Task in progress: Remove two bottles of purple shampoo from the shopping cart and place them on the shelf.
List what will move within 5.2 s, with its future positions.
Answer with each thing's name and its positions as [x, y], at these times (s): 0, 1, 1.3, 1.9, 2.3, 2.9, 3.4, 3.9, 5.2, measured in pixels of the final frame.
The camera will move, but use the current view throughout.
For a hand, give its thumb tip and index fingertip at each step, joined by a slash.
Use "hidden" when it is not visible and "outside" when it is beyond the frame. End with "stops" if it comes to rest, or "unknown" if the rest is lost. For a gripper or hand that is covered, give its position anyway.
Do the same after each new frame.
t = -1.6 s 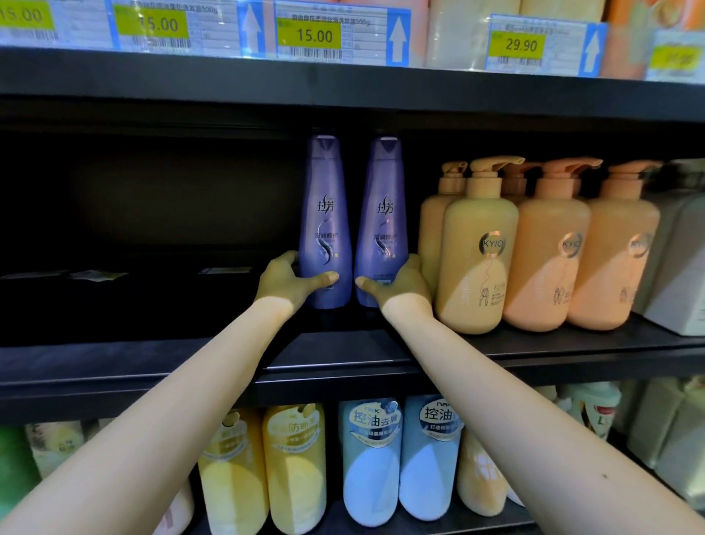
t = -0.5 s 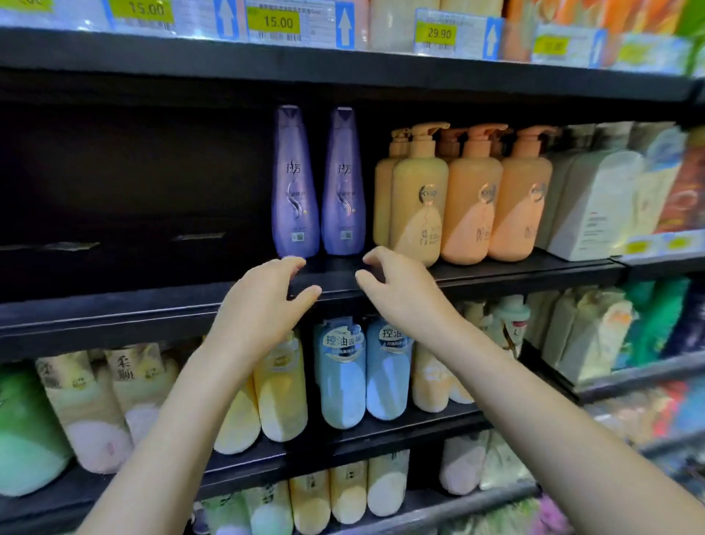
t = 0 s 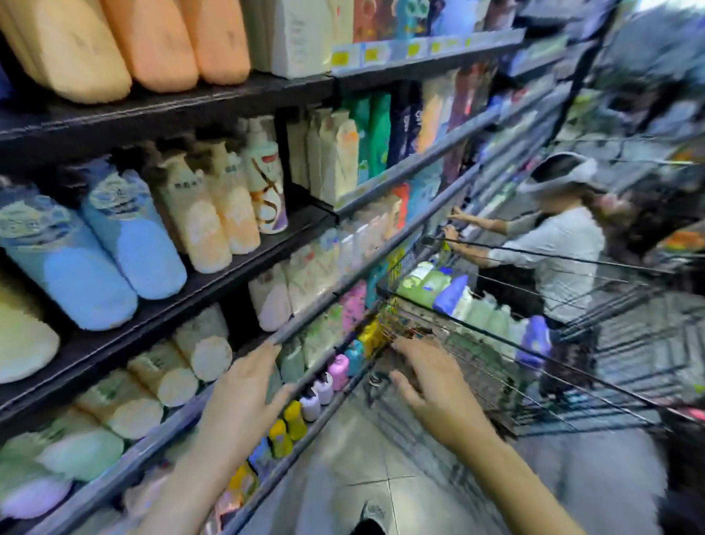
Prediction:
purple shampoo bottle: [451, 296] [451, 296] [451, 296] [455, 297] [461, 307] [462, 312] [469, 305] [489, 258] [211, 398]
purple shampoo bottle: [534, 341] [534, 341] [534, 341] [536, 340] [537, 349] [529, 352] [538, 333] [552, 287] [328, 290]
left hand: [294, 380]/[280, 341] [464, 286]/[459, 271] [474, 278]/[470, 270] [458, 298]/[453, 291] [462, 307]/[458, 302] [472, 316]/[459, 311] [476, 300]/[469, 305] [488, 256]/[489, 255] [263, 427]/[237, 395]
right hand: [391, 372]/[389, 344] [526, 296]/[532, 290] [524, 298]/[532, 297] [525, 338]/[547, 338] [524, 347]/[548, 353] [516, 344]/[535, 351] [528, 320]/[538, 331] [544, 273]/[550, 285] [344, 312]/[320, 289]

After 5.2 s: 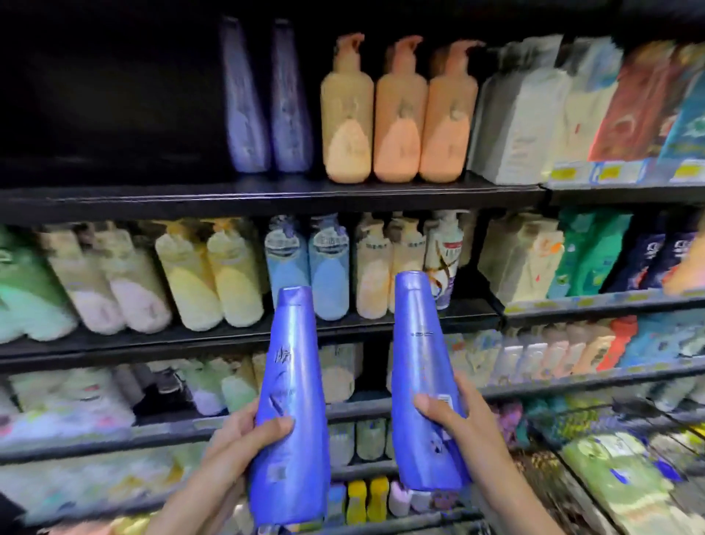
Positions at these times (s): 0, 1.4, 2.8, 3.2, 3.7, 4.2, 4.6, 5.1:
purple shampoo bottle: [291, 408] [214, 105] [208, 96] [207, 95] [208, 94] [214, 94] [211, 92] [212, 112]
purple shampoo bottle: [425, 383] [273, 104] [272, 99] [271, 98] [277, 99] [273, 97] [273, 96] [271, 110]
left hand: [303, 459]/[306, 419] [228, 131]/[223, 115] [227, 138]/[221, 122] [227, 138]/[221, 121] [231, 157]/[227, 137] [237, 155]/[223, 141] [223, 171]/[210, 152] [274, 328]/[273, 290]
right hand: [419, 412]/[420, 377] [262, 128]/[287, 112] [277, 137]/[291, 142] [266, 129]/[278, 139] [271, 148]/[298, 125] [263, 148]/[298, 140] [273, 162]/[311, 144] [360, 351]/[372, 324]

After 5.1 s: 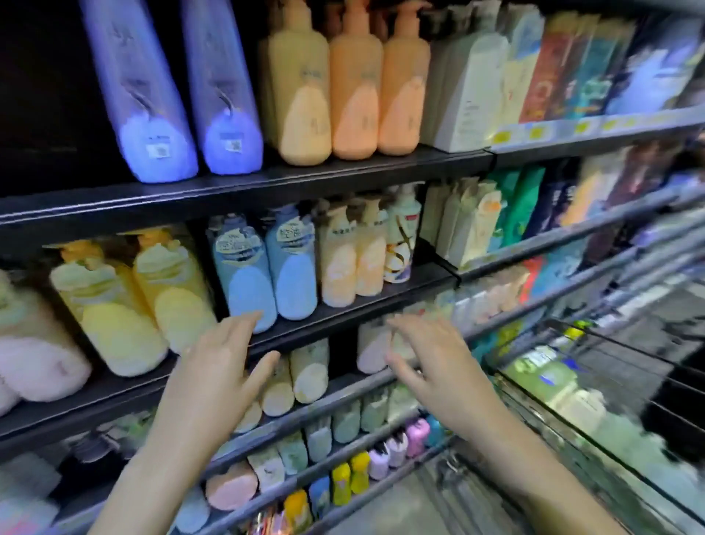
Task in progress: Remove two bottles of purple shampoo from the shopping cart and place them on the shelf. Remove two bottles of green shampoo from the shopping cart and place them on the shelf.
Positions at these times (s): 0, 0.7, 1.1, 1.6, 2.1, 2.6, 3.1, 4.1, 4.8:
green shampoo bottle with blue pump: [554, 381] [554, 381] [554, 381] [554, 381] [559, 383] [563, 390] [538, 353] [573, 326] [592, 301]
green shampoo bottle with blue pump: [532, 365] [532, 365] [532, 365] [532, 365] [532, 365] [532, 365] [532, 365] [617, 362] outside
left hand: [277, 351]/[260, 306] [623, 454]/[610, 411] [574, 402]/[564, 377] [575, 374]/[569, 363] [575, 402]/[550, 374] [576, 406]/[553, 380] [549, 365]/[540, 341] [596, 329]/[578, 326] [621, 306]/[597, 292]
right hand: [384, 350]/[383, 318] outside [671, 419]/[673, 408] [639, 378]/[647, 376] [620, 401]/[626, 399] [621, 408]/[626, 406] [557, 375]/[560, 382] [602, 357]/[621, 364] outside

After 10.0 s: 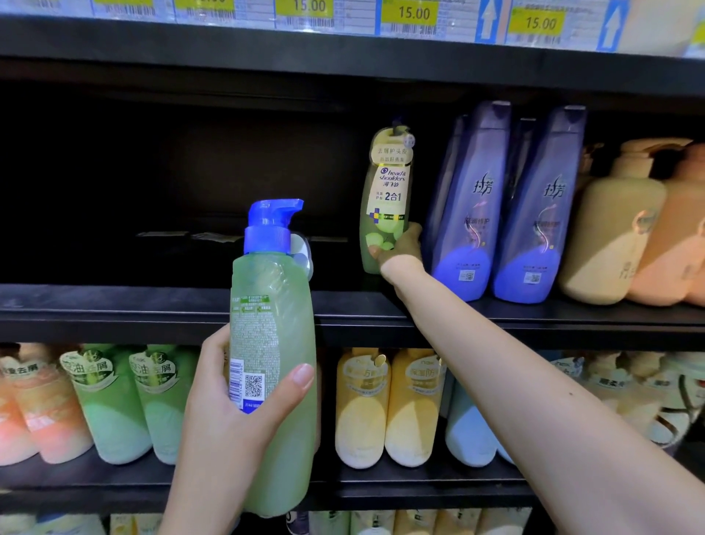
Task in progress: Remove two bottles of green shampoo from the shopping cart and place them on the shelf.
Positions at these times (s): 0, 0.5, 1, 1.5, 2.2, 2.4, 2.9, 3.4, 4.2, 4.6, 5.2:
green shampoo bottle with blue pump: [273, 364] [268, 363] [337, 309] [376, 302] [396, 230] [396, 211] [395, 211] [395, 209] [396, 208] [433, 218] hidden
green shampoo bottle with blue pump: [387, 199] [389, 199] [399, 174] [399, 174] hidden hidden hidden hidden hidden hidden hidden
left hand: [305, 384]/[266, 322] [303, 378]/[265, 320] [350, 270]/[373, 299] [383, 280]/[402, 317] [411, 228]/[405, 250] [406, 216]/[403, 226] [405, 233]/[394, 224] [395, 258]/[381, 236] [381, 265]/[371, 259] [539, 394]/[497, 344] outside
right hand: [372, 244]/[402, 230] [367, 249]/[407, 238] [371, 195]/[333, 223] [367, 189]/[377, 187] [481, 287]/[484, 266] [486, 303]/[491, 291] [491, 301]/[489, 296] [491, 324]/[491, 311] [489, 329]/[486, 319] [625, 457]/[598, 422] unknown

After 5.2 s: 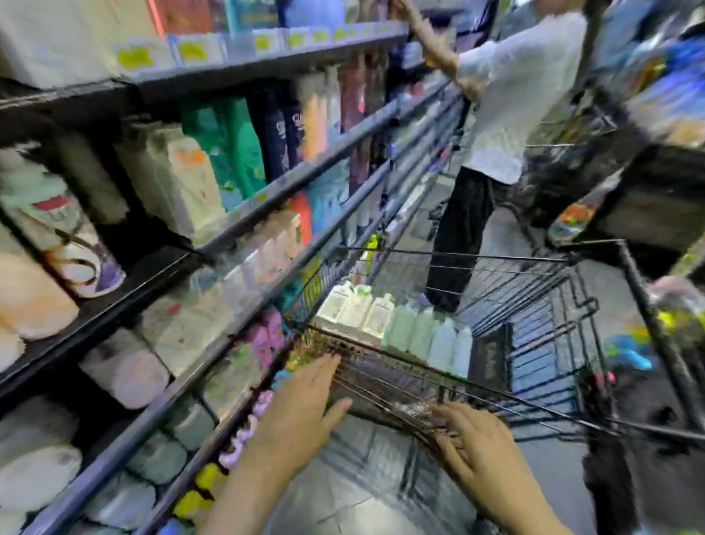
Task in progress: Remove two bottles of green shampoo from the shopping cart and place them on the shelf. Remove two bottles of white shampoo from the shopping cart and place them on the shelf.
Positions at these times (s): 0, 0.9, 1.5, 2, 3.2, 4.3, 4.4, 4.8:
white pump shampoo bottle: [378, 318] [378, 318] [378, 318] [379, 314] [379, 314] [415, 322] stops
white shampoo bottle with green sticker: [355, 309] [355, 309] [355, 309] [355, 309] [355, 309] [375, 320] [374, 321] [379, 326]
left hand: [352, 390]/[341, 343] [370, 295]/[371, 285] [350, 307]/[338, 296] [337, 310]/[331, 298] [347, 309]/[336, 298] [382, 330]/[358, 318] [381, 331]/[357, 319] [383, 333]/[368, 335]
right hand: [432, 447]/[430, 411] [399, 304]/[402, 301] [391, 330]/[396, 326] [373, 314]/[382, 323] [374, 315]/[381, 322] [411, 327]/[418, 330] stops

